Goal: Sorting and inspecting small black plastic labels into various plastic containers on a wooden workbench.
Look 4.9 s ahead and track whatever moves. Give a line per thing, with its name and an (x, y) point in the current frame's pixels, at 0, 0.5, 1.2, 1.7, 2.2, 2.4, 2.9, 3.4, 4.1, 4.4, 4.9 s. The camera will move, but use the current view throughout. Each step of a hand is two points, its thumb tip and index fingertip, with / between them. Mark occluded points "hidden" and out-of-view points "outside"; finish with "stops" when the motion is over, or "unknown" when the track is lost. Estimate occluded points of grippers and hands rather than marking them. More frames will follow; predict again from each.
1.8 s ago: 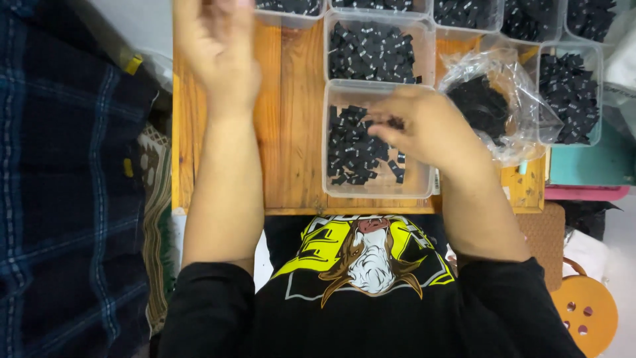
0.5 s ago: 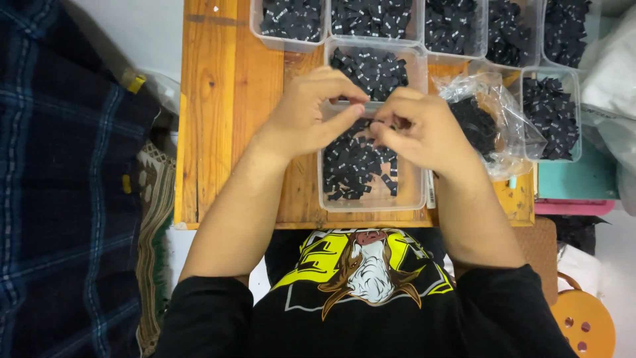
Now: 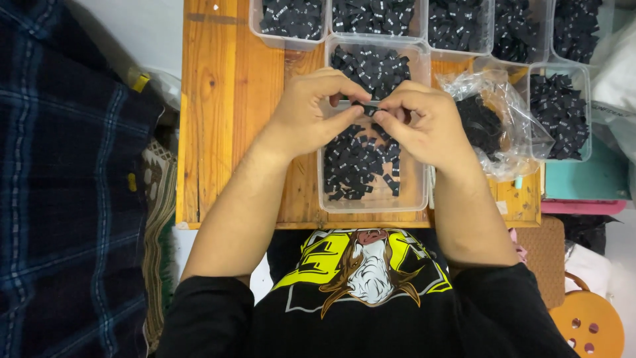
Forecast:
small bunch of black labels: (370, 106) (395, 92) (389, 91) (379, 97) (379, 105) (371, 121) (369, 124) (377, 126) (415, 99) stops
left hand: (364, 106)/(371, 100) (359, 75)/(362, 62) (361, 77)/(364, 68) (371, 92)/(370, 89) (350, 69)/(359, 54) (340, 63)/(350, 52) (334, 61)/(340, 57) (349, 70)/(357, 74) (329, 59)/(336, 60) stops
right hand: (376, 113)/(376, 109) (394, 93)/(392, 100) (390, 93)/(387, 97) (382, 99)/(384, 99) (383, 109)/(379, 101) (376, 123)/(369, 117) (373, 126)/(380, 127) (377, 129)/(387, 132) (429, 101)/(436, 115) (422, 100)/(430, 116) (410, 99)/(423, 113)

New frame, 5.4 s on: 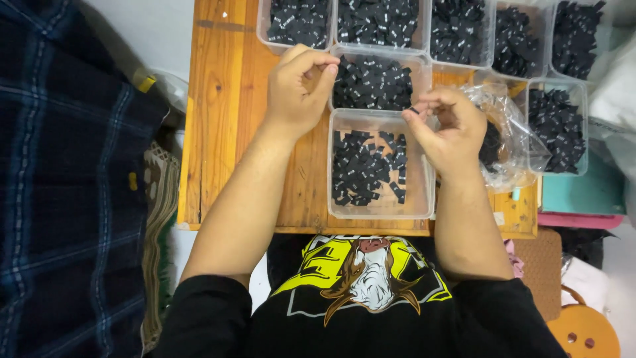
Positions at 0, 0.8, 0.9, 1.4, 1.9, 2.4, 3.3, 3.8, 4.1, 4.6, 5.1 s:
small bunch of black labels: (412, 109) (410, 101) (411, 100) (413, 103) (402, 85) hidden hidden hidden hidden hidden hidden
small bunch of black labels: hidden hidden hidden hidden hidden hidden (379, 122) (390, 124) (390, 132) (388, 132) (389, 111)
left hand: (332, 64)/(340, 65) (331, 66)/(337, 64) (331, 66)/(338, 64) (333, 67)/(340, 66) (333, 67)/(339, 65) (340, 73)/(345, 76) (367, 136)/(367, 123) (356, 111)/(352, 116) (365, 104)/(369, 96) (359, 90)/(361, 89) (376, 124)/(372, 123)
right hand: (406, 109)/(421, 100) (410, 103)/(413, 95) (409, 103)/(413, 95) (412, 102)/(416, 100) (399, 94)/(398, 78) (355, 182)/(340, 155) (377, 126)/(379, 122) (383, 126)/(386, 125) (380, 135)/(381, 131) (379, 134)/(379, 131) (390, 110)/(391, 103)

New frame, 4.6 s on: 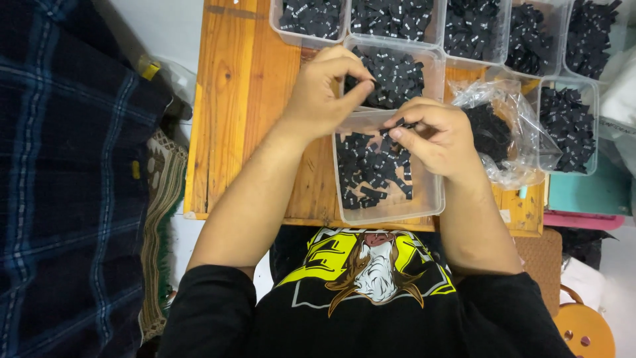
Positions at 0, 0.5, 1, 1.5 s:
small bunch of black labels: (399, 127) (402, 105) (410, 99) (405, 99)
left hand: (372, 84)/(374, 82) (388, 118)/(384, 117) (383, 87)/(385, 72) (381, 84)/(381, 84)
right hand: (390, 129)/(390, 126) (403, 104)/(404, 98) (405, 100)/(405, 92) (398, 103)/(396, 95)

